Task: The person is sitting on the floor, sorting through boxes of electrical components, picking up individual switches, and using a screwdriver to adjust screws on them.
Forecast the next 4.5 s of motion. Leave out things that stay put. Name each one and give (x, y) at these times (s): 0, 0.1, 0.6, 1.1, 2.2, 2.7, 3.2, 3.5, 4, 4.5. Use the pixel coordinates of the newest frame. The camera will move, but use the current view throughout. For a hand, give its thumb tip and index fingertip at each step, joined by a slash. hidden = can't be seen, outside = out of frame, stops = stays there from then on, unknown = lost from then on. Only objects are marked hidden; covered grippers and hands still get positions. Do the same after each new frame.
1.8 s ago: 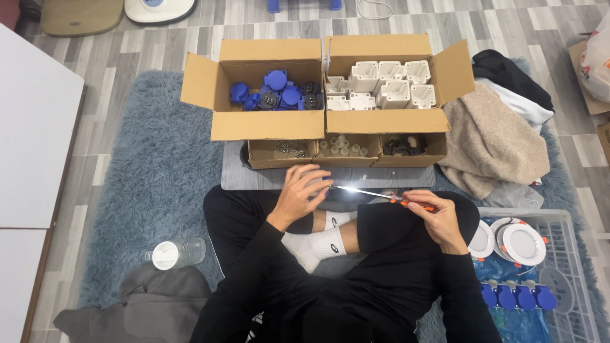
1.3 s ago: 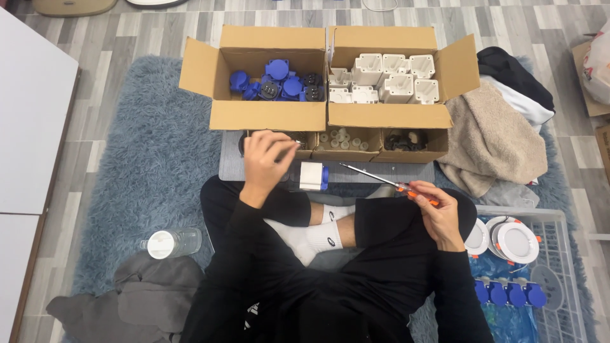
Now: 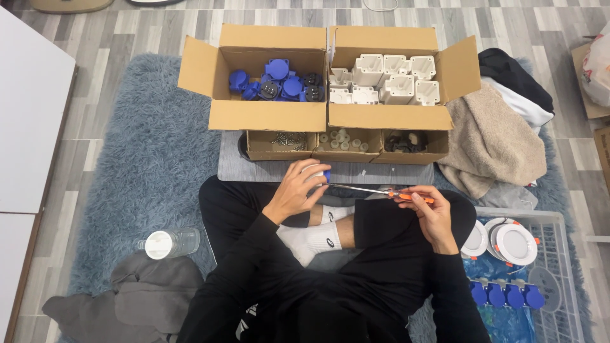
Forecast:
right hand: (415, 194)/(411, 187) (415, 194)/(410, 187) (411, 190)/(405, 187) (401, 198)/(401, 187) (400, 195)/(400, 184) (400, 194)/(399, 185) (402, 193)/(395, 190) (401, 200)/(401, 193) (401, 199)/(402, 185) (409, 196)/(403, 191)

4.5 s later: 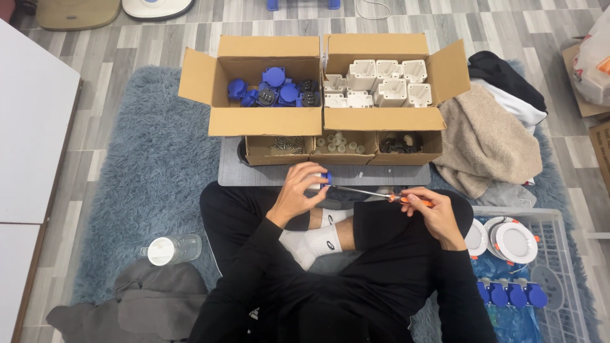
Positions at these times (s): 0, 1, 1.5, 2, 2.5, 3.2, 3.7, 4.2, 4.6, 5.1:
left hand: (326, 186)/(329, 181) (309, 170)/(308, 166) (327, 189)/(329, 165) (333, 193)/(333, 182) (331, 190)/(330, 181) (331, 190)/(333, 183) stops

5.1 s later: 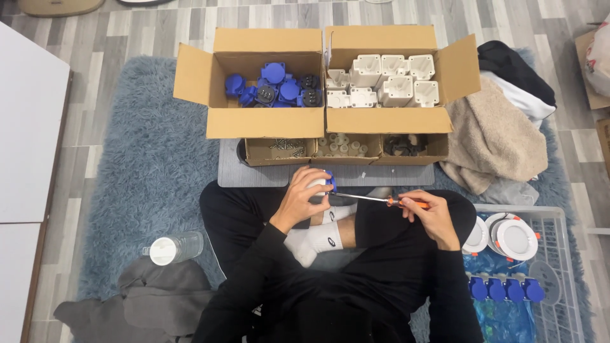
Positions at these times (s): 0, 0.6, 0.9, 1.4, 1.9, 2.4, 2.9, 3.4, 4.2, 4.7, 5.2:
orange-handled screwdriver: (390, 201) (394, 202) (384, 220) (363, 242) (364, 241) (361, 242) (358, 241) hidden hidden (326, 224) (334, 231)
white square socket housing: (318, 186) (311, 173) (313, 182) (313, 182) (319, 183) stops
blue socket with black core: (331, 183) (327, 176) (328, 183) (328, 183) (329, 183) (328, 186) (321, 181) (341, 220) (321, 222) (310, 223) (295, 231)
small metal screw: (334, 193) (336, 192) (314, 177) (274, 149) hidden hidden hidden hidden hidden hidden hidden
left hand: (327, 195)/(333, 188) (328, 192)/(334, 189) (305, 176)/(309, 174) (273, 150)/(274, 153) (326, 197)/(337, 180) (322, 201)/(336, 181) (322, 194)/(330, 180) (351, 236)/(346, 220) (336, 231)/(319, 217) (323, 230)/(308, 217) (289, 226)/(292, 217)
right hand: (404, 199)/(400, 195) (408, 199)/(403, 194) (397, 216)/(393, 211) (375, 243)/(368, 236) (372, 241)/(367, 234) (371, 231)/(368, 223) (373, 229)/(368, 220) (365, 215)/(361, 205) (429, 169)/(421, 169) (356, 214)/(344, 209) (331, 217)/(327, 208)

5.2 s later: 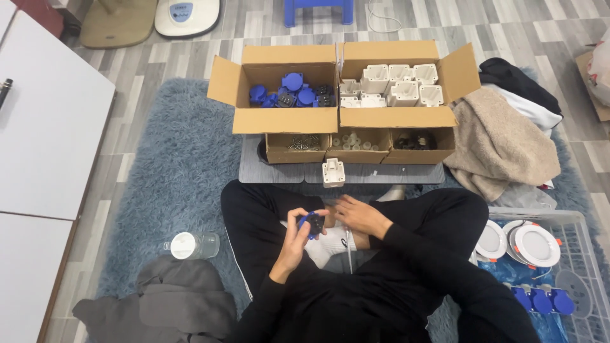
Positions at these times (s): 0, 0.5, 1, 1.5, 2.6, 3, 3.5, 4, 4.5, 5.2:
orange-handled screwdriver: (347, 233) (400, 257) (388, 303) (379, 306) (373, 302) (372, 303) (370, 306) (368, 306) (366, 303) (367, 308)
blue socket with black core: (311, 225) (289, 231) (303, 257) (313, 265) (305, 269) (305, 270) (304, 270) (305, 271) (302, 266) (304, 265)
left hand: (305, 220)/(307, 214) (270, 227)/(279, 214) (303, 253)/(306, 243) (318, 260)/(318, 256) (316, 259)/(314, 261) stops
right hand: (343, 225)/(339, 215) (407, 266)/(409, 257) (395, 299)/(391, 279) (387, 301)/(383, 284) (378, 300)/(374, 286) (376, 300)/(370, 288) (372, 304)/(368, 289) (370, 303)/(366, 288) (370, 302)/(365, 287) (370, 307)/(365, 291)

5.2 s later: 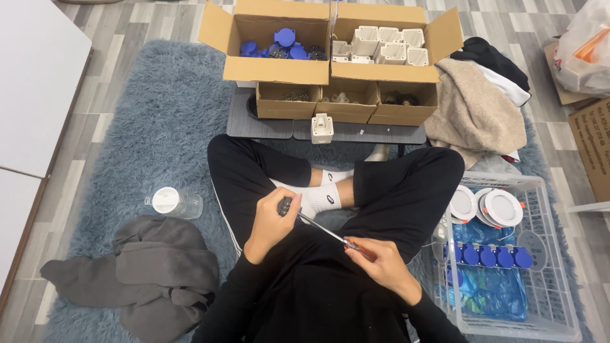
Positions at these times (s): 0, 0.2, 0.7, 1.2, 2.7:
right hand: (349, 253)/(345, 239) (349, 253)/(348, 237) (351, 257)/(343, 249) (357, 248)/(344, 259) (349, 256)/(345, 246)

